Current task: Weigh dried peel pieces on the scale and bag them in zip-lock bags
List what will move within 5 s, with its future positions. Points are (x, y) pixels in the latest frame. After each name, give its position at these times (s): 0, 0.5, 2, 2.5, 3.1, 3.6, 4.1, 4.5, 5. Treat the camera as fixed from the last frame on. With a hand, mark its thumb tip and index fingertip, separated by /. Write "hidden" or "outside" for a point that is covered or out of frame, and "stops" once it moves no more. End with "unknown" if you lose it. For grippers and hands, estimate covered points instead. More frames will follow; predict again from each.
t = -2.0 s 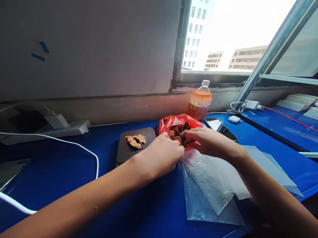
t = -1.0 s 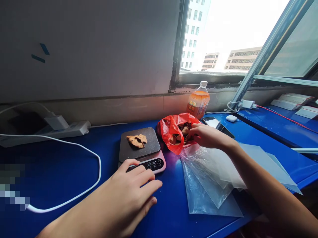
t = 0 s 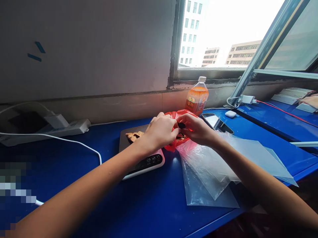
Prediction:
dark dried peel piece: (182, 125) (184, 122) (180, 121) (188, 120) (186, 124) (187, 124) hidden hidden hidden
small dark peel fragment: hidden hidden (173, 126) (139, 119) (123, 148) (128, 151) stops
left hand: (178, 130)/(175, 131) (175, 126)/(174, 131) (177, 127)/(176, 133) (142, 120)/(141, 119) (125, 147)/(123, 142) (109, 142)/(110, 143) (111, 145)/(113, 145) (112, 146)/(114, 146) (112, 147)/(115, 148)
right hand: (182, 131)/(179, 126) (181, 127)/(183, 122) (176, 127)/(177, 129) (186, 123)/(186, 121) (187, 127)/(183, 123) (185, 125)/(191, 126) (185, 129)/(195, 134) (186, 129)/(191, 131) (183, 132)/(183, 135)

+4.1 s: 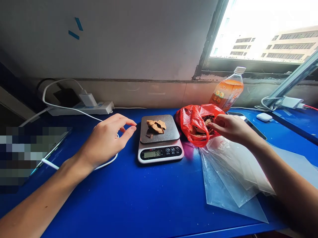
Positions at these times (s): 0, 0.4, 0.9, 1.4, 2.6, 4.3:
red plastic bag of dried peel: (200, 124) (200, 124) (200, 124) (201, 121) (207, 119) (213, 120)
left hand: (135, 127)/(136, 128) (136, 128)/(136, 129) (135, 129)/(137, 130) (137, 128)/(138, 131) (191, 105)/(208, 105) (184, 137)/(187, 141)
right hand: (207, 124)/(218, 131) (209, 124)/(214, 127) (207, 127)/(205, 130) (209, 127)/(211, 136) (198, 127)/(196, 130) (195, 126)/(197, 129)

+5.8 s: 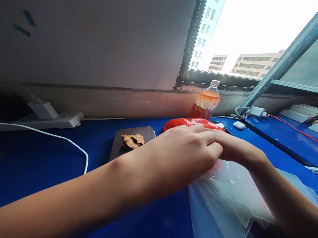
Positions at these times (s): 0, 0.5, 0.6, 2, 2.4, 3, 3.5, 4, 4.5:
left hand: (198, 153)/(204, 161) (184, 141)/(186, 145) (188, 141)/(190, 143) (193, 147)/(194, 152) (180, 143)/(183, 147) (186, 151)/(188, 154) (195, 141)/(193, 140) (192, 133)/(190, 136) (156, 129)/(145, 138)

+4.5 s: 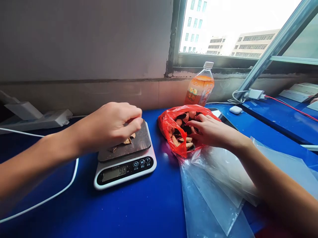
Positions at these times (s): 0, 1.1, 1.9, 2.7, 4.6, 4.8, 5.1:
red plastic bag of dried peel: (186, 130) (188, 128) (190, 124) (187, 123) stops
left hand: (141, 121)/(131, 131) (179, 124)/(175, 126) (179, 125)/(175, 122) (183, 121)/(179, 119) unknown
right hand: (190, 135)/(187, 126) (192, 136)/(196, 144) (190, 137)/(193, 143) (188, 139)/(191, 143) (209, 155)/(203, 142) (225, 140)/(226, 138) (230, 143)/(231, 138)

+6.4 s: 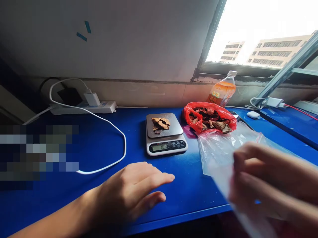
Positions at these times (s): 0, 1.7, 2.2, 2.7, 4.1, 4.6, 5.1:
bunch of tan dried peel: (161, 123) (161, 123) (161, 123) (161, 123) (148, 121) (141, 142) (131, 158)
clear zip-lock bag: (243, 188) (207, 191) (178, 193) (121, 203) (118, 154) (114, 158) (115, 162)
left hand: (161, 194)/(172, 183) (188, 230)/(191, 153) (164, 180)/(154, 185) (136, 166)/(139, 152) (151, 151)/(130, 112) (150, 154)/(137, 117) (136, 127)/(134, 117)

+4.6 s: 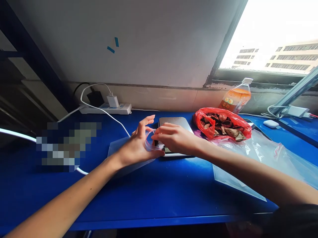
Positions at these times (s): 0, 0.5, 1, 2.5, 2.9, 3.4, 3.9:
bunch of tan dried peel: (156, 141) (146, 155) (143, 155) (169, 155) (172, 174) (164, 163) (142, 145)
clear zip-lock bag: (133, 153) (134, 157) (132, 156) (167, 159) (169, 169) (161, 156) (136, 129)
left hand: (163, 153)/(153, 119) (153, 128)/(150, 118) (152, 129)/(152, 127) (152, 129)/(147, 120) (156, 134)/(151, 126) (148, 128)/(148, 135) (108, 105)/(110, 105)
right hand: (159, 142)/(154, 146) (166, 130)/(161, 128) (170, 132)/(163, 133) (172, 131)/(171, 123) (158, 137)/(156, 140) (169, 132)/(165, 134) (229, 107)/(227, 107)

